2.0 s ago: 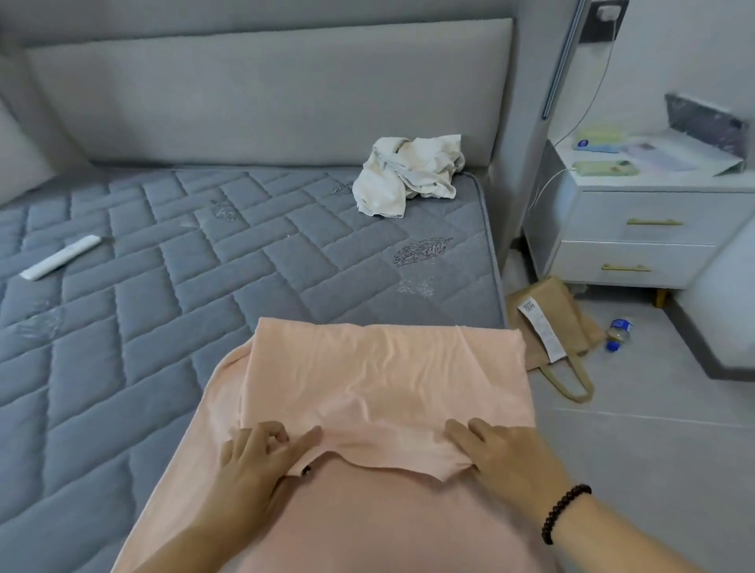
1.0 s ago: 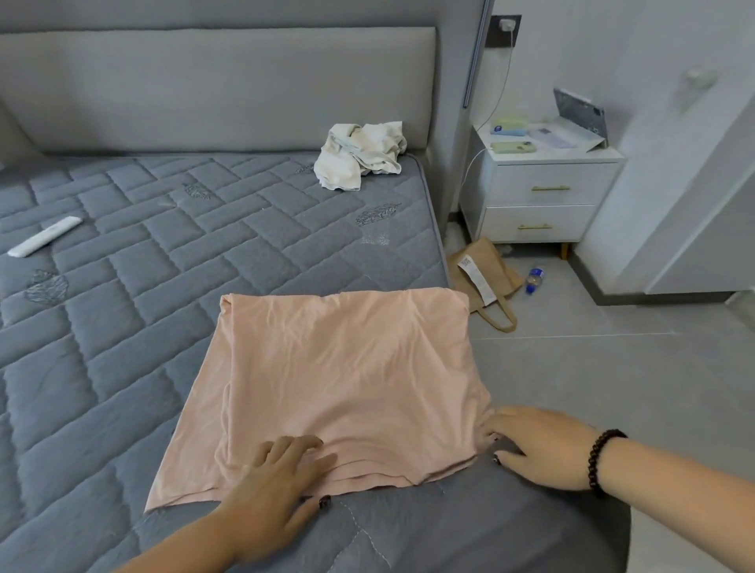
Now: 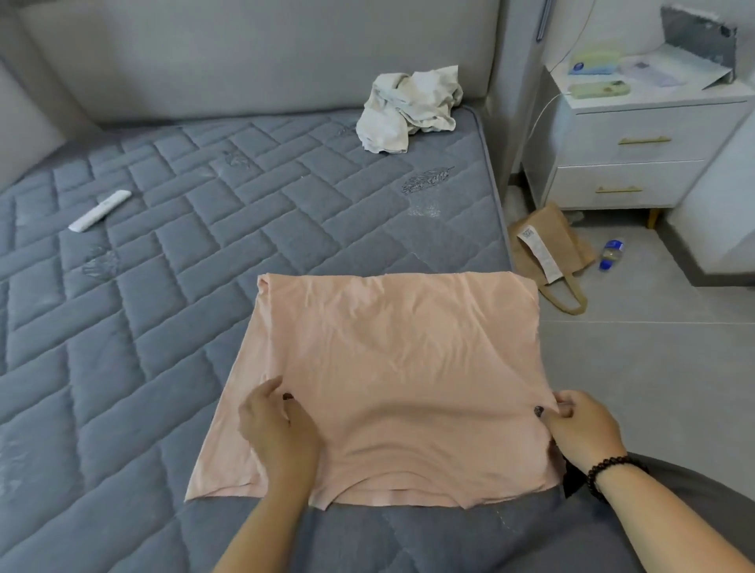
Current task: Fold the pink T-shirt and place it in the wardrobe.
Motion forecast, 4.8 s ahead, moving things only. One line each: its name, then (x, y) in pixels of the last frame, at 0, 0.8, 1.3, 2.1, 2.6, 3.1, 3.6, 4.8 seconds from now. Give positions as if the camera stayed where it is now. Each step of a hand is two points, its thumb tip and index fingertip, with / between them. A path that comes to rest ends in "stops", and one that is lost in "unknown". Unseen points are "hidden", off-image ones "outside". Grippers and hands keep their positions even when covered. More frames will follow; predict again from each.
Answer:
pink T-shirt: (389, 384) (386, 387) (393, 387) (414, 382) (430, 388) (452, 413) (465, 398) (363, 404)
left hand: (283, 402)/(281, 378) (225, 410)/(224, 413) (263, 294)/(263, 304) (466, 307)/(464, 283) (491, 305)/(479, 277) (532, 310)/(536, 294) (524, 277)/(531, 282) (278, 332)/(266, 318)
right hand: (539, 408)/(542, 403) (542, 412)/(541, 411) (533, 383)/(547, 405) (537, 294)/(537, 306) (519, 339)/(530, 331) (536, 404)/(544, 406) (560, 405)/(566, 399) (254, 489)/(269, 440)

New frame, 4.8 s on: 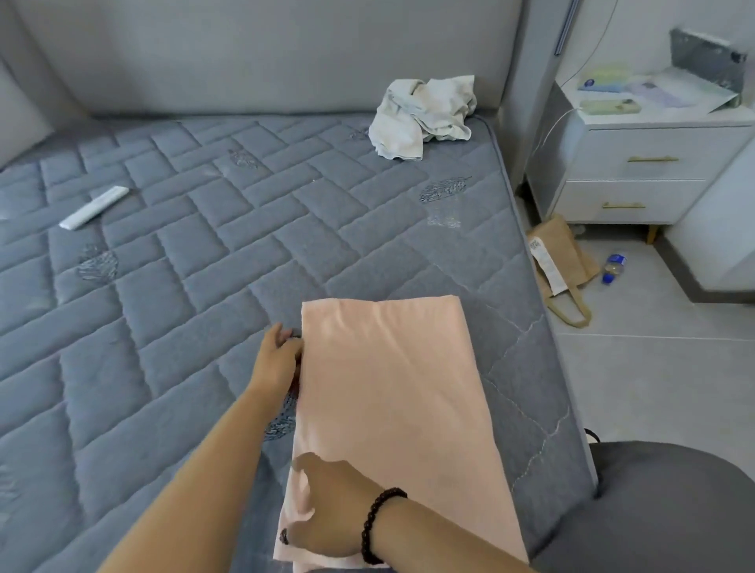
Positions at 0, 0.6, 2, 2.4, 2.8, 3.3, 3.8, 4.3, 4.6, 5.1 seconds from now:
pink T-shirt: (395, 425) (397, 435) (415, 379) (410, 379) (412, 378) (409, 373) (405, 377) (409, 381) (413, 392) (459, 426)
left hand: (301, 346)/(285, 330) (352, 470)/(339, 464) (329, 355)/(342, 351) (330, 402)/(327, 399) (322, 401)/(327, 417) (316, 360)/(319, 370) (383, 380)/(375, 352) (356, 376)/(320, 366) (360, 391)/(347, 400) (391, 407)/(395, 406)
right hand: (289, 525)/(297, 466) (462, 456)/(485, 417) (497, 311)/(480, 325) (497, 375)/(501, 371) (510, 382)/(508, 391) (476, 329)/(480, 340) (410, 384)/(407, 355) (460, 359)/(497, 329) (463, 377)/(482, 361) (530, 404)/(527, 387)

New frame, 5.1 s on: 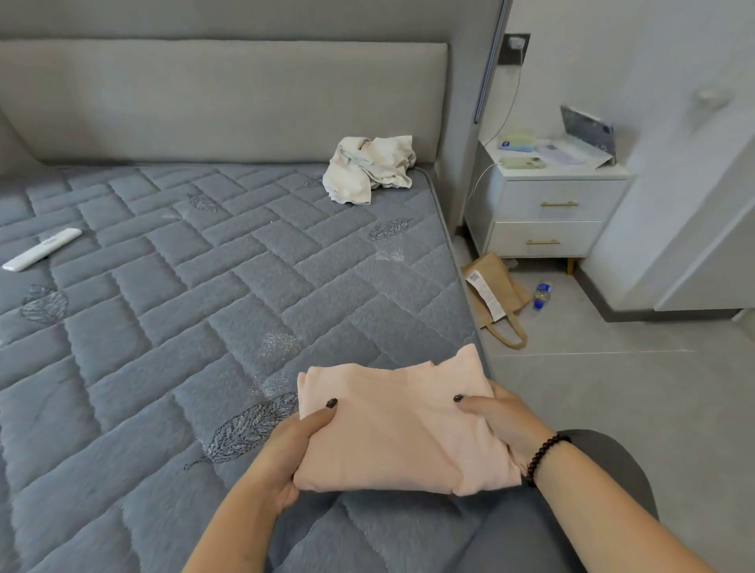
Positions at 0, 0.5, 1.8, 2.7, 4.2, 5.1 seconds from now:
pink T-shirt: (399, 425) (568, 403) outside outside hidden hidden
left hand: (338, 412)/(343, 415) (476, 348)/(482, 345) outside outside unknown
right hand: (456, 400)/(453, 387) (644, 390)/(645, 369) outside outside unknown

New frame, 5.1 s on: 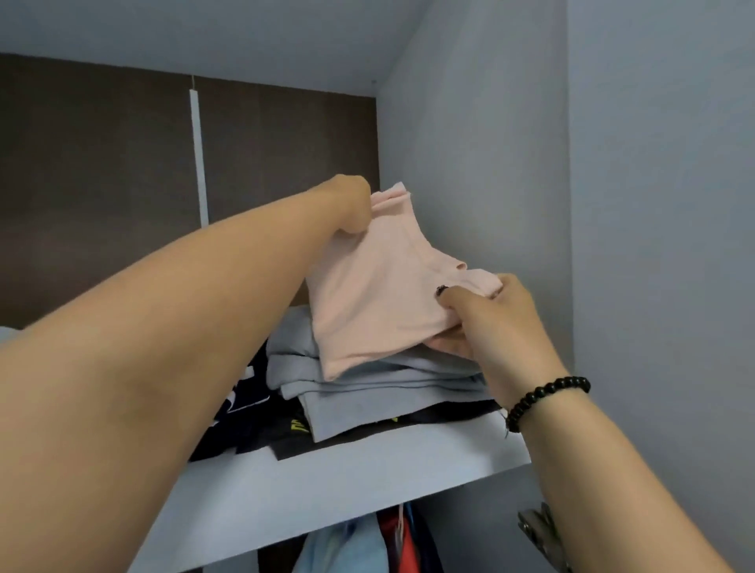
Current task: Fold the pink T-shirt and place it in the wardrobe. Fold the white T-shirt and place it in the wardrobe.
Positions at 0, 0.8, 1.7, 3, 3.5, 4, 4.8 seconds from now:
pink T-shirt: (383, 289) (388, 327) (357, 366) hidden hidden hidden hidden
left hand: (358, 216)/(358, 217) (361, 320)/(351, 334) (380, 511)/(352, 454) unknown
right hand: (443, 293)/(444, 284) (395, 328)/(403, 351) outside/(488, 531) unknown

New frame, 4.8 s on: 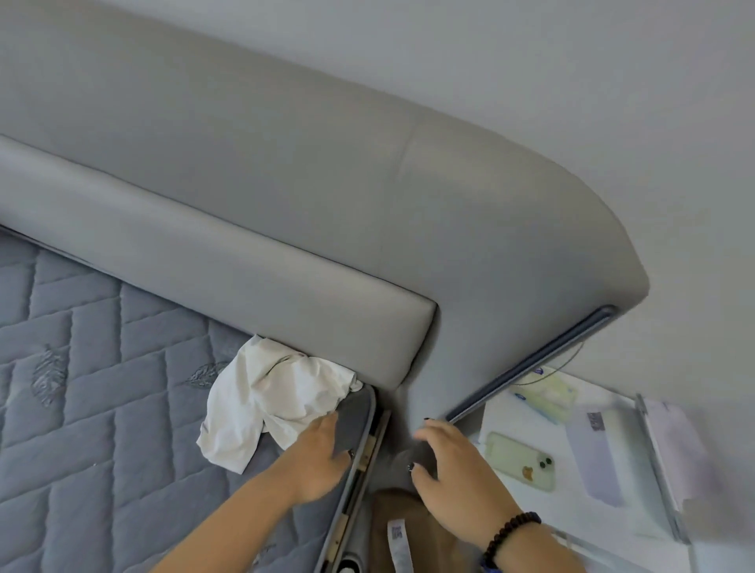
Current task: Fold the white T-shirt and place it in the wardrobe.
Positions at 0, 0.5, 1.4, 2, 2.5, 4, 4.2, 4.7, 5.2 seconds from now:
white T-shirt: (271, 398) (273, 396) (332, 562) hidden hidden hidden hidden hidden hidden
left hand: (349, 447)/(333, 404) (289, 396)/(285, 406) (325, 533)/(349, 515) unknown
right hand: (410, 454)/(407, 424) (365, 435)/(364, 418) (388, 498)/(365, 488) unknown

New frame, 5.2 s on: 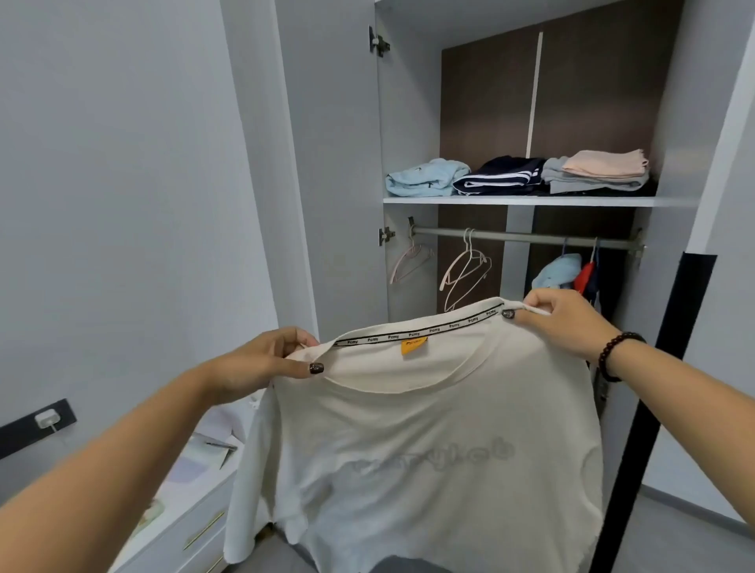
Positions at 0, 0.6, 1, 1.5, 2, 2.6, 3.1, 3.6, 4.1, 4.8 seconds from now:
white T-shirt: (425, 455) (410, 453) (386, 474) (364, 450) outside outside hidden hidden outside outside
left hand: (318, 373)/(320, 359) (307, 326)/(298, 350) (353, 397)/(351, 386) (246, 363)/(243, 370) (210, 553)/outside outside unknown
right hand: (501, 312)/(518, 321) (500, 301)/(505, 315) (449, 354)/(461, 364) (443, 292)/(447, 307) (403, 461)/(426, 459) (364, 444)/(375, 456) outside unknown

